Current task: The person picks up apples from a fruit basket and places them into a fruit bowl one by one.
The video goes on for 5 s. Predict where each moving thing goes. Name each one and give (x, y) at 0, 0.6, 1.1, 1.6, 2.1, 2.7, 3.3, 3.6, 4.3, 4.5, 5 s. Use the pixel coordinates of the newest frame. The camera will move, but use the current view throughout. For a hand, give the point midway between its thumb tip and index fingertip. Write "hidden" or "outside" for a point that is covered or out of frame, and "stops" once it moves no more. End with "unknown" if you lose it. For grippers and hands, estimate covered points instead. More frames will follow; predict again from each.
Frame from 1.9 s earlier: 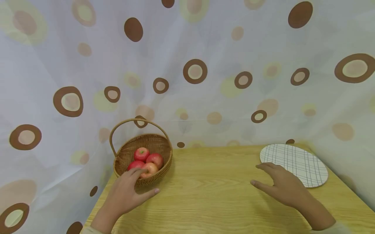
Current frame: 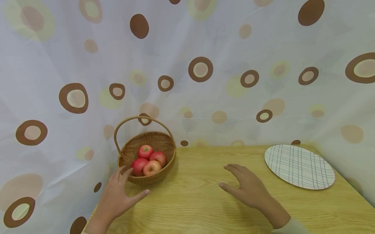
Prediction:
left hand: (147, 177) (143, 174) (141, 173) (138, 171) (137, 169) (136, 165) stops
right hand: (224, 172) (211, 171) (201, 171) (193, 169) (184, 166) (175, 163) (170, 161) stops

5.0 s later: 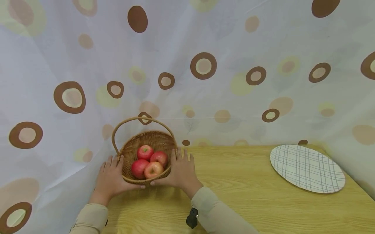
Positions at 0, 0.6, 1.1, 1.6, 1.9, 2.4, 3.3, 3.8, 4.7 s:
wicker basket with handle: (147, 155) (147, 155) (149, 157) (154, 159) (158, 160) (165, 162) (178, 168) (184, 173) (189, 180)
red-yellow apple: (154, 171) (154, 172) (156, 173) (161, 175) (164, 177) (172, 181) (185, 188) (191, 193) (197, 200)
left hand: (139, 167) (140, 170) (142, 171) (146, 173) (149, 174) (156, 176) (168, 183) (173, 188) (178, 195)
right hand: (169, 162) (170, 164) (172, 165) (177, 167) (181, 169) (189, 173) (202, 180) (209, 185) (215, 193)

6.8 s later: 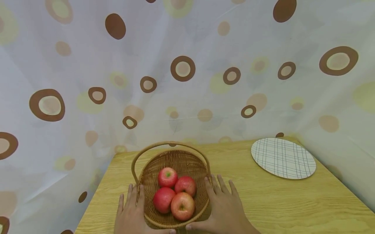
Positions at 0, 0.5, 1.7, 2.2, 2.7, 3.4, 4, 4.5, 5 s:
left hand: (162, 202) (159, 201) (181, 199) (206, 196) (229, 202) (258, 203) (267, 194) (272, 188) (274, 179)
right hand: (201, 196) (197, 195) (220, 192) (236, 185) (255, 182) (269, 177) (280, 174) (282, 172) (281, 166)

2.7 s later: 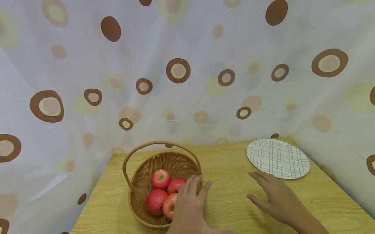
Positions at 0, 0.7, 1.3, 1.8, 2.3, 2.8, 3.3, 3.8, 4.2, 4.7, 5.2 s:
left hand: (224, 201) (251, 203) (261, 194) (266, 187) (268, 179) (268, 173) (265, 167) (270, 168) (270, 166) (274, 166) (275, 165)
right hand: (249, 181) (263, 177) (274, 174) (276, 172) (275, 166) (275, 163) stops

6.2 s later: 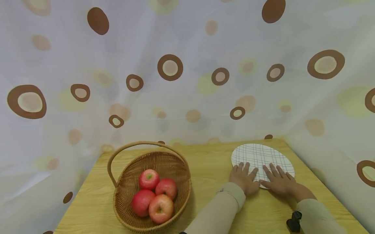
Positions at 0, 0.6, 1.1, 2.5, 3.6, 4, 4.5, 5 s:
white plate with grid pattern: (262, 166) (254, 175) (248, 181) (233, 199) (229, 204) stops
left hand: (261, 172) (253, 181) (248, 187) (235, 206) (232, 208) (222, 203) (170, 191) (146, 194)
right hand: (263, 171) (256, 178) (250, 185) (237, 203) (234, 197) (233, 190) (221, 187) (205, 187)

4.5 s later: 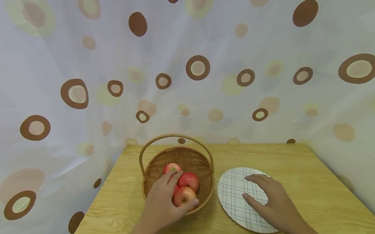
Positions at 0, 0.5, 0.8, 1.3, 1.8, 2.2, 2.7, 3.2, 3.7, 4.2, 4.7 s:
left hand: (195, 183) (172, 185) (167, 186) (166, 189) (168, 192) (167, 193) unknown
right hand: (245, 184) (229, 183) (220, 185) (206, 186) (203, 189) (198, 192) (192, 195) (189, 197) (186, 198) stops

